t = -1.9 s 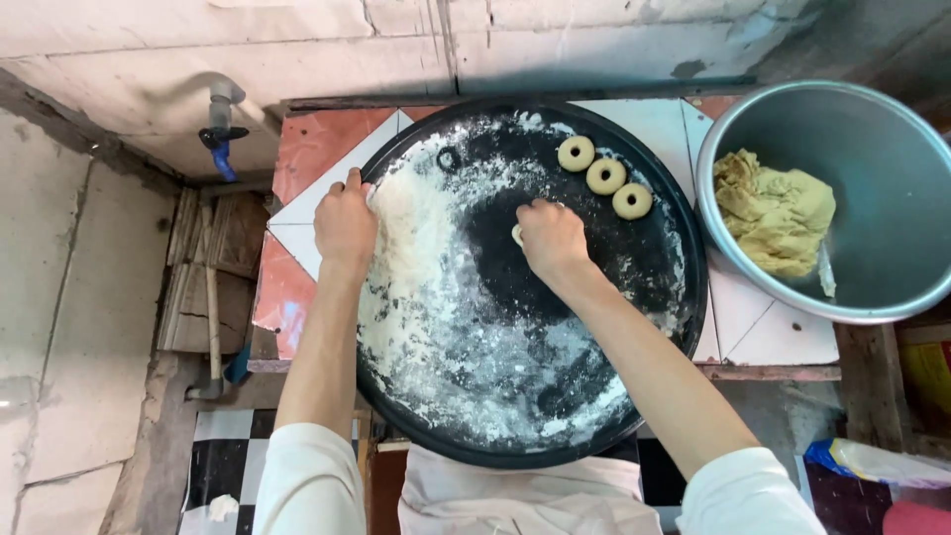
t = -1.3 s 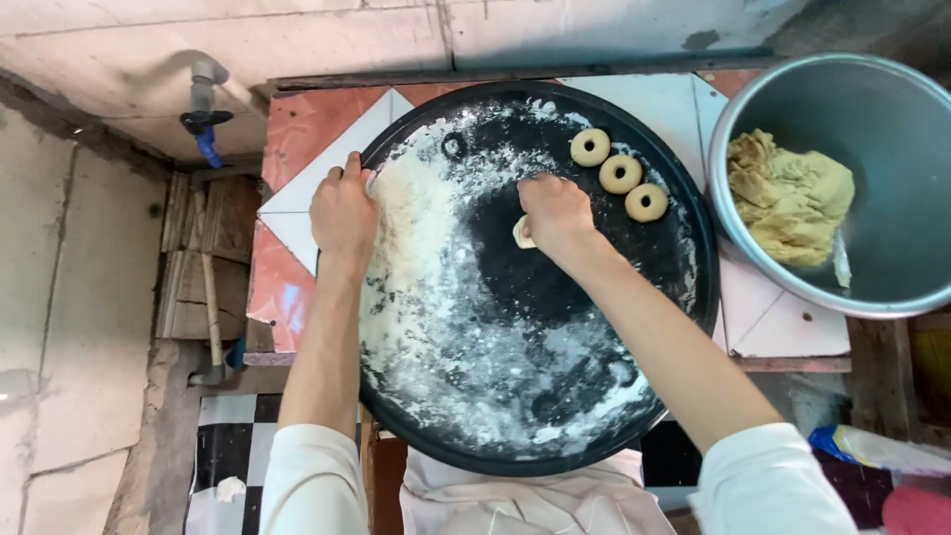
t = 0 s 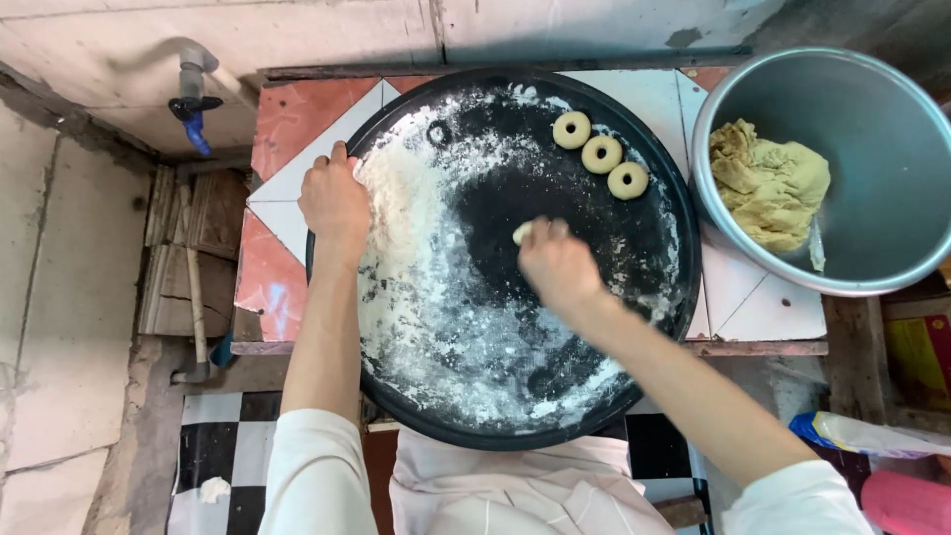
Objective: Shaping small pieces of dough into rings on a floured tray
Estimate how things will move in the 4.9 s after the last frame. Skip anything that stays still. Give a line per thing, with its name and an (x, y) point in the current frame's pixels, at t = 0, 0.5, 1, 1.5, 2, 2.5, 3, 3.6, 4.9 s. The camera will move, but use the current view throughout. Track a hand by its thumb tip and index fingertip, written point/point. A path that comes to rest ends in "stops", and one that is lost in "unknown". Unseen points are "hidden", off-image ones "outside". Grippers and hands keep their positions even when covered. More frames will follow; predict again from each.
small piece of dough: (523, 233) (512, 224) (513, 233) (500, 217) (518, 235) (534, 232) (520, 216) (515, 215) (512, 217)
left hand: (350, 161)/(338, 151) (349, 161)/(337, 151) (355, 160)/(342, 148) (351, 162)/(339, 151) (354, 161)/(341, 150) (353, 159)/(339, 148) (355, 159)/(343, 148) (351, 157)/(342, 148) (512, 228)/(520, 207)
right hand: (544, 252)/(538, 248) (530, 221)/(525, 212) (518, 235)/(521, 211) (512, 230)/(509, 215) (521, 237)/(526, 195) (547, 257)/(545, 251) (532, 216)/(529, 206) (516, 220)/(526, 195) (564, 216)/(545, 201)

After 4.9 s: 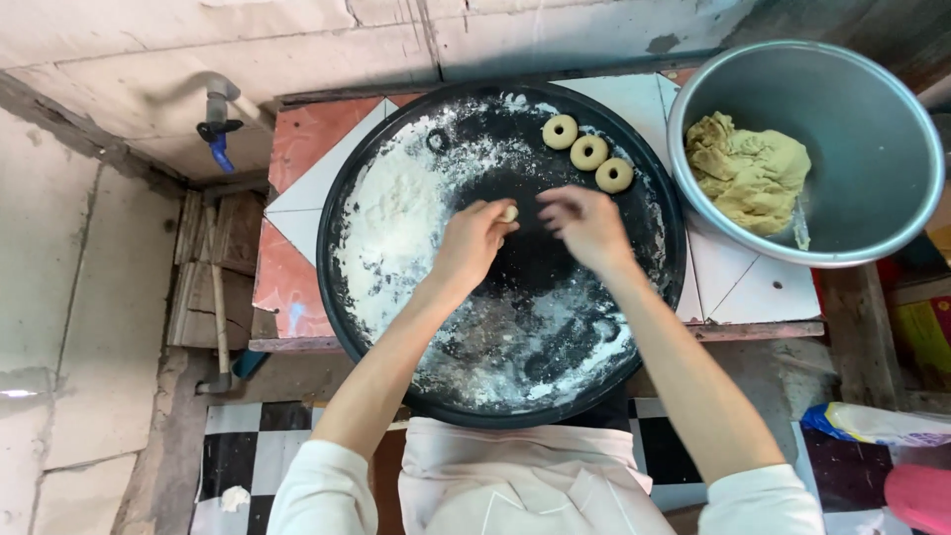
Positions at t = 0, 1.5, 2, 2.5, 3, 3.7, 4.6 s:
left hand: (508, 224)/(515, 204) (509, 213)/(503, 203) (507, 222)/(508, 206) (524, 175)/(518, 181) (513, 226)/(513, 226) (516, 219)/(515, 210) (501, 232)/(501, 236)
right hand: (555, 209)/(537, 196) (548, 175)/(536, 169) (545, 175)/(535, 168) (543, 180)/(539, 175) (543, 172)/(533, 166) stops

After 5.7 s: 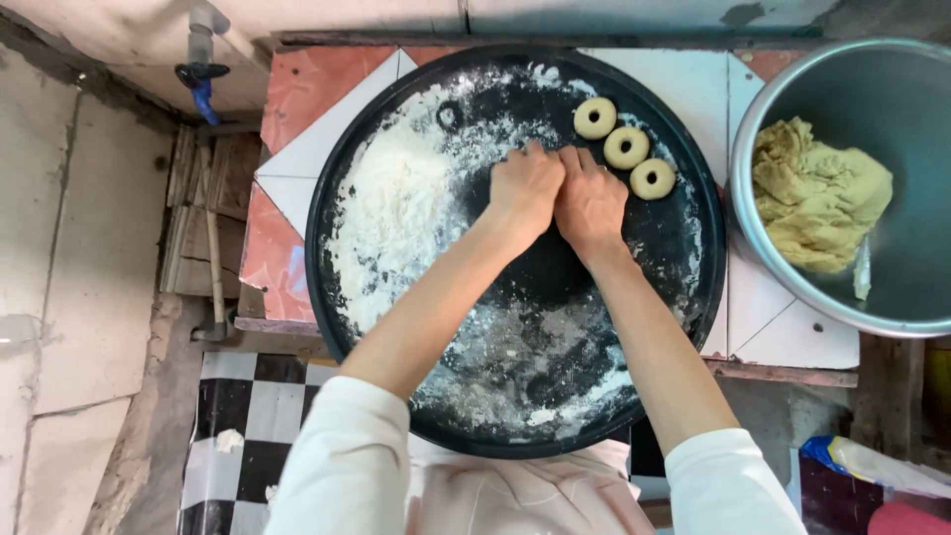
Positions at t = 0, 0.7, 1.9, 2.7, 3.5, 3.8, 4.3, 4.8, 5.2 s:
left hand: (529, 201)/(542, 176) (525, 210)/(528, 219) (547, 239)/(531, 227) (528, 226)/(532, 219) (510, 239)/(516, 223) (523, 205)/(526, 206) (523, 232)/(527, 225) (539, 189)/(542, 191) (512, 227)/(511, 227)

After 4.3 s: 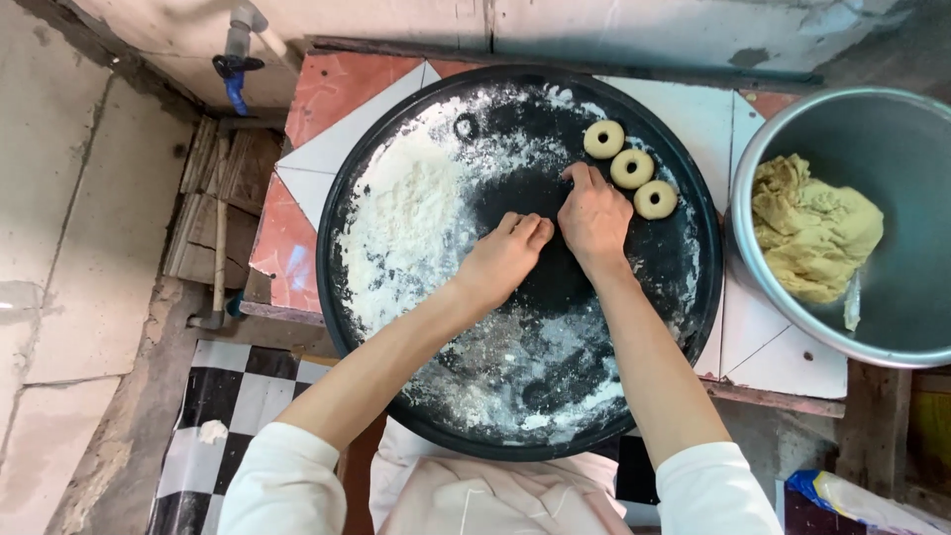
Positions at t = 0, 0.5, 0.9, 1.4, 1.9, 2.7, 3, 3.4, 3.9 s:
small piece of dough: hidden hidden hidden (536, 236) hidden hidden hidden hidden (551, 215)
left hand: (535, 241)/(538, 234) (552, 203)/(554, 205) (523, 236)/(522, 236) (543, 226)/(539, 227) (546, 201)/(550, 192) (545, 188)/(548, 198) (545, 202)/(549, 209) (540, 231)/(537, 226) (547, 226)/(544, 214)
right hand: (582, 193)/(570, 180) (577, 189)/(573, 184) (581, 191)/(570, 178) (583, 189)/(572, 177) (584, 185)/(576, 178) (569, 247)/(566, 205) (553, 305)/(570, 226) stops

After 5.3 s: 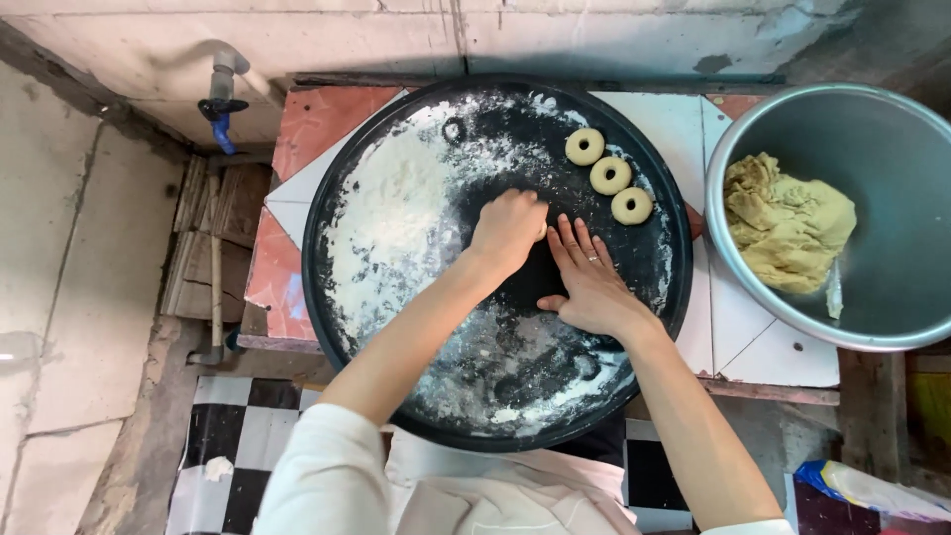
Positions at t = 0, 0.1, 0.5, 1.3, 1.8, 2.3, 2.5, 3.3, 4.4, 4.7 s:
small piece of dough: (541, 230) (539, 228) hidden hidden (520, 238) (525, 234) (527, 233) (534, 228) hidden hidden
left hand: (531, 226)/(529, 226) (522, 235)/(530, 228) (543, 198)/(544, 193) (545, 201)/(543, 196) (529, 257)/(520, 249) (545, 216)/(540, 228) (535, 247)/(531, 239) (535, 247)/(528, 227) (541, 228)/(537, 223) (535, 222)/(546, 207)

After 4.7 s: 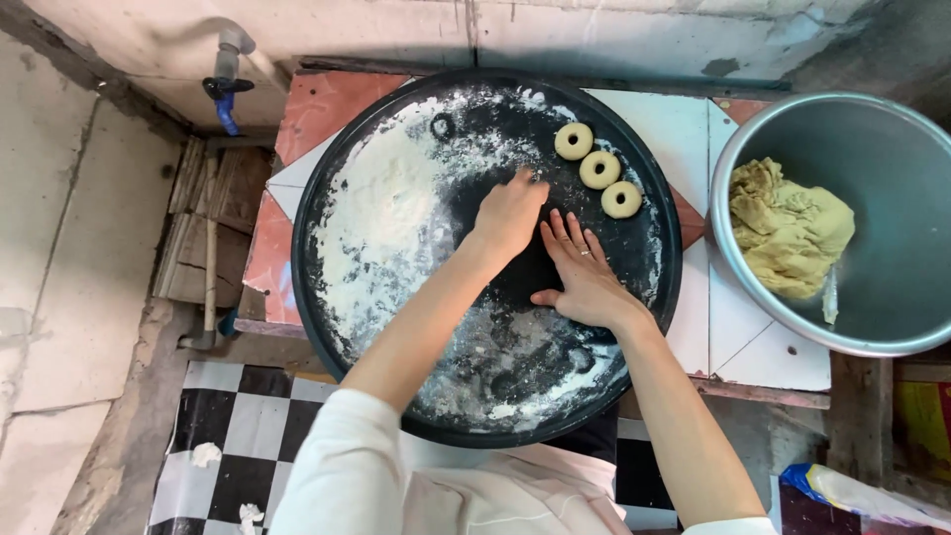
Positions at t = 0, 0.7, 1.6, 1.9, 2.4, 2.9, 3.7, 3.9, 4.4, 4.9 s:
left hand: (527, 213)/(538, 198) (534, 198)/(537, 179) (532, 199)/(531, 203) (526, 222)/(524, 223) (531, 194)/(533, 195) (535, 221)/(527, 232) (529, 271)/(525, 263) (534, 248)/(527, 230) (526, 257)/(523, 232) (528, 228)/(538, 191)

